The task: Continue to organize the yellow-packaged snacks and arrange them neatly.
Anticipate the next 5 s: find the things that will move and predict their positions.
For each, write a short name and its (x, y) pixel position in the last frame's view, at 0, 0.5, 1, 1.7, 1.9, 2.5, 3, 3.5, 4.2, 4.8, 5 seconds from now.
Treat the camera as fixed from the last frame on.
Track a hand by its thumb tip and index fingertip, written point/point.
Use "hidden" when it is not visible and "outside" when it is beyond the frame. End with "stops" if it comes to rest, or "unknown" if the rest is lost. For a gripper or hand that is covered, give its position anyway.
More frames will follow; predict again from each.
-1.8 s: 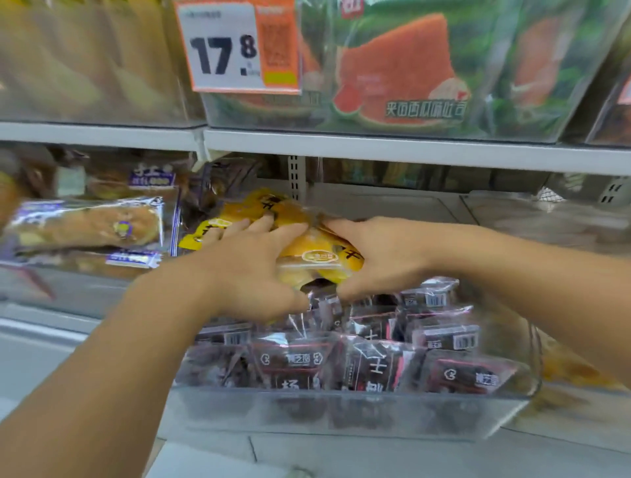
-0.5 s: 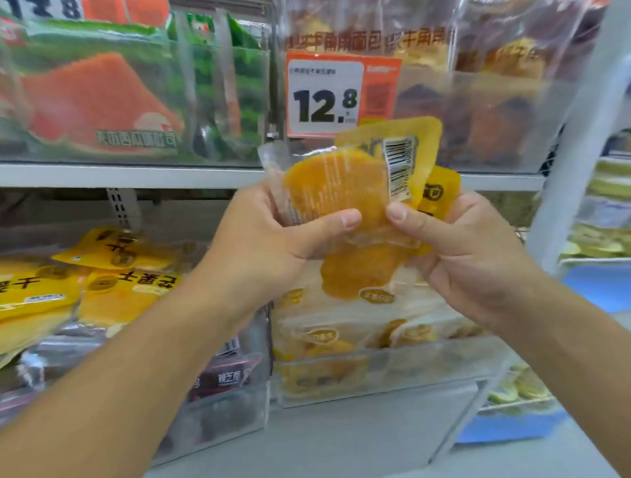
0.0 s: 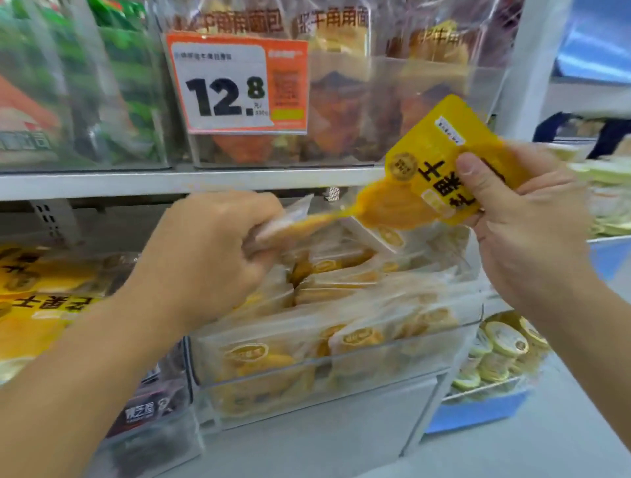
yellow dried mango packet: (424, 184) (374, 198) (369, 208) (422, 226) (412, 247) (433, 233) (389, 259) (373, 263) (373, 269) (372, 265) (369, 270)
yellow dried mango packet: (294, 227) (306, 245) (357, 255) (408, 235) (408, 254) (425, 242) (382, 266) (356, 271) hidden hidden hidden
left hand: (292, 235)/(272, 249) (315, 244)/(296, 244) (307, 177)/(339, 208) (371, 225)/(372, 228) (394, 249)/(402, 249) (355, 268)/(351, 267) (318, 277)/(371, 276) (311, 274)/(344, 267) (335, 282)/(366, 255) (318, 284)/(368, 279) (317, 287)/(363, 282)
right hand: (466, 156)/(462, 144) (417, 173)/(412, 159) (405, 198)/(411, 200) (407, 239)/(402, 207) (416, 253)/(409, 241) (448, 243)/(430, 225) (402, 263)/(406, 250) (385, 256)/(381, 238) (382, 259)/(385, 255) (383, 279)/(381, 274) (390, 279)/(372, 273)

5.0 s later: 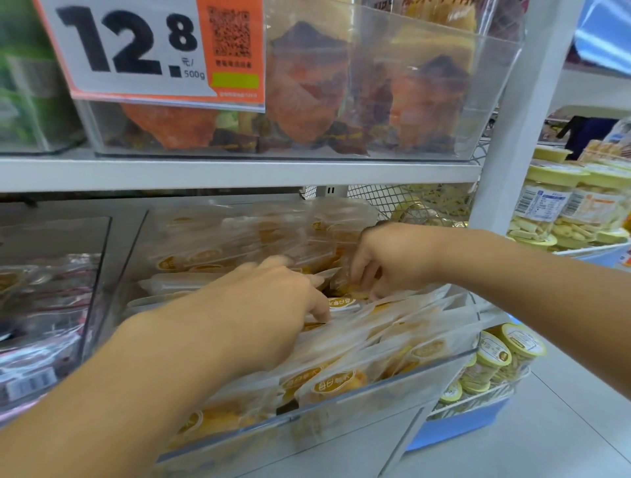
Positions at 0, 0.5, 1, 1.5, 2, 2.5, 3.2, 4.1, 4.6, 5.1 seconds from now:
yellow dried mango packet: (347, 284) (331, 288) (299, 291) (288, 297) (277, 307) (279, 308) (282, 305) (284, 308) (296, 307) (289, 303)
left hand: (284, 309)/(341, 301) (271, 268)/(298, 267) (294, 308)/(296, 280) (270, 327)/(283, 275) (268, 313)/(265, 281) (270, 275)/(247, 291) (268, 288)/(265, 243) (266, 323)/(271, 296) (260, 339)/(286, 320) (265, 341)/(290, 317)
right hand: (371, 295)/(351, 287) (365, 264)/(370, 257) (293, 296)/(339, 281) (303, 277)/(310, 290) (291, 304)/(285, 302) (308, 302)/(298, 262) (311, 303)/(306, 237) (280, 270)/(281, 272) (309, 302)/(304, 286) (325, 280)/(325, 283)

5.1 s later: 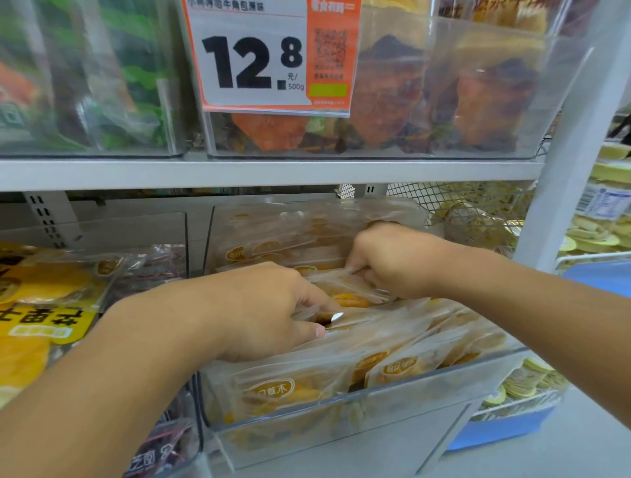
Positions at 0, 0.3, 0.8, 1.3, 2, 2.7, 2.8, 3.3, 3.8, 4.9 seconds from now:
yellow dried mango packet: (350, 293) (350, 292) (342, 295) (326, 299) (335, 299) hidden hidden hidden hidden hidden
bunch of yellow dried mango packets: hidden hidden hidden hidden hidden outside outside outside outside (261, 225)
left hand: (334, 325)/(352, 305) (335, 322)/(351, 294) (323, 267)/(299, 269) (295, 308)/(274, 301) (287, 308)/(259, 295) outside outside outside outside (277, 301)/(209, 96)
right hand: (380, 273)/(382, 276) (364, 275)/(352, 286) (354, 317)/(366, 294) (332, 310)/(360, 301) (382, 270)/(380, 281) outside/(15, 231) outside/(19, 241) outside outside (363, 197)/(356, 166)

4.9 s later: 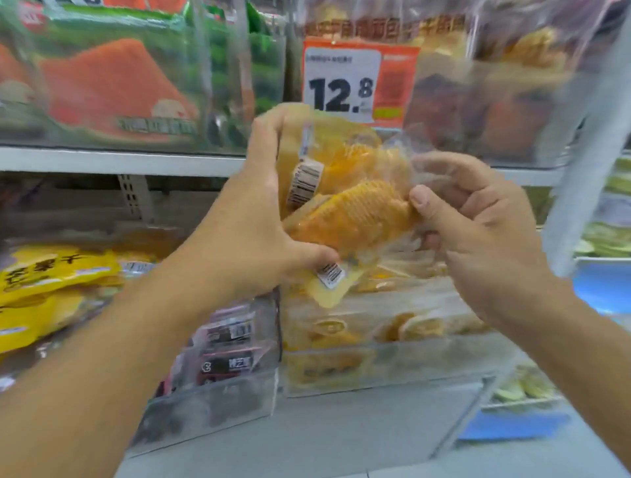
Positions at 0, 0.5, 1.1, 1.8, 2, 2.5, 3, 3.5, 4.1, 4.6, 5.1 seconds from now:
bunch of yellow dried mango packets: (347, 202) (430, 209) hidden hidden hidden (317, 270) (309, 284) (318, 279) (336, 288) (338, 264) (338, 264)
left hand: (349, 256)/(317, 119) (426, 233)/(408, 227) unknown
right hand: (412, 189)/(411, 167) (457, 226)/(482, 234) unknown

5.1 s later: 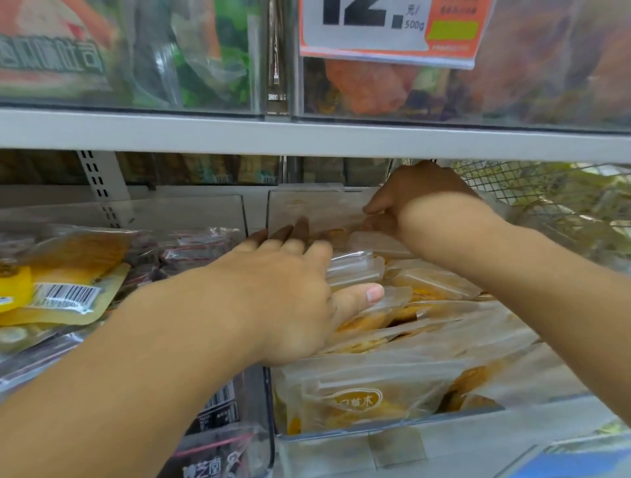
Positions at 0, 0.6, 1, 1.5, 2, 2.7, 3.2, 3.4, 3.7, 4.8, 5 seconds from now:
clear-ended dried mango packet: (335, 219) (323, 229) (316, 225) (302, 216) (321, 217) (383, 238) (417, 242) (388, 243) (375, 247) (414, 247) (411, 247)
left hand: (381, 287)/(336, 246) (379, 290)/(329, 264) (378, 291)/(327, 270) (374, 286)/(332, 243) (372, 307)/(326, 248) (381, 300)/(335, 201) (393, 300)/(316, 227) (384, 306)/(315, 215) (377, 309)/(317, 203) (375, 292)/(314, 204) (380, 292)/(312, 202)
right hand: (368, 222)/(367, 219) (340, 246)/(351, 251) (354, 238)/(354, 241) (299, 233)/(316, 245) (349, 241)/(325, 216) (394, 234)/(390, 232) (412, 229)/(404, 208) (375, 267)/(385, 258) (378, 241)/(375, 248) (430, 236)/(436, 241) (430, 250)/(431, 246)

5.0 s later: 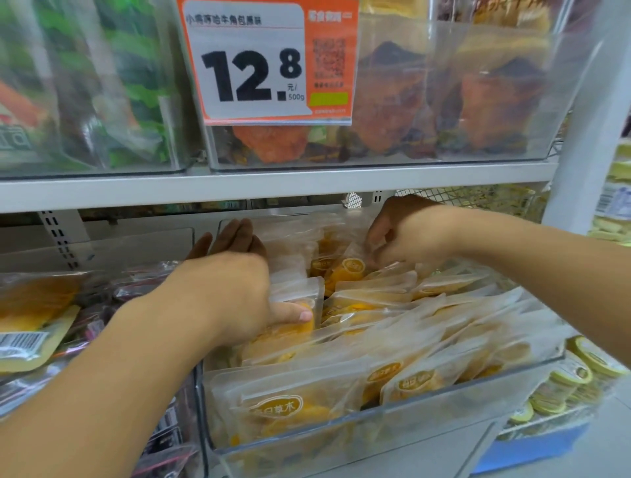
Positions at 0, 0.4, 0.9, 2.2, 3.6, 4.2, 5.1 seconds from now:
clear-ended dried mango packet: (350, 263) (331, 265) (334, 267) (346, 243) (339, 250) (349, 247) (320, 243)
left hand: (316, 308)/(257, 230) (317, 309)/(256, 227) (340, 323)/(331, 253) (358, 271)/(334, 245) (359, 277)/(328, 245) (358, 279)/(328, 225) (359, 278)/(336, 254)
right hand: (366, 265)/(367, 261) (339, 257)/(338, 260) (347, 251)/(349, 257) (368, 242)/(365, 251) (346, 246)/(340, 250) (383, 244)/(371, 221) (342, 245)/(336, 256)

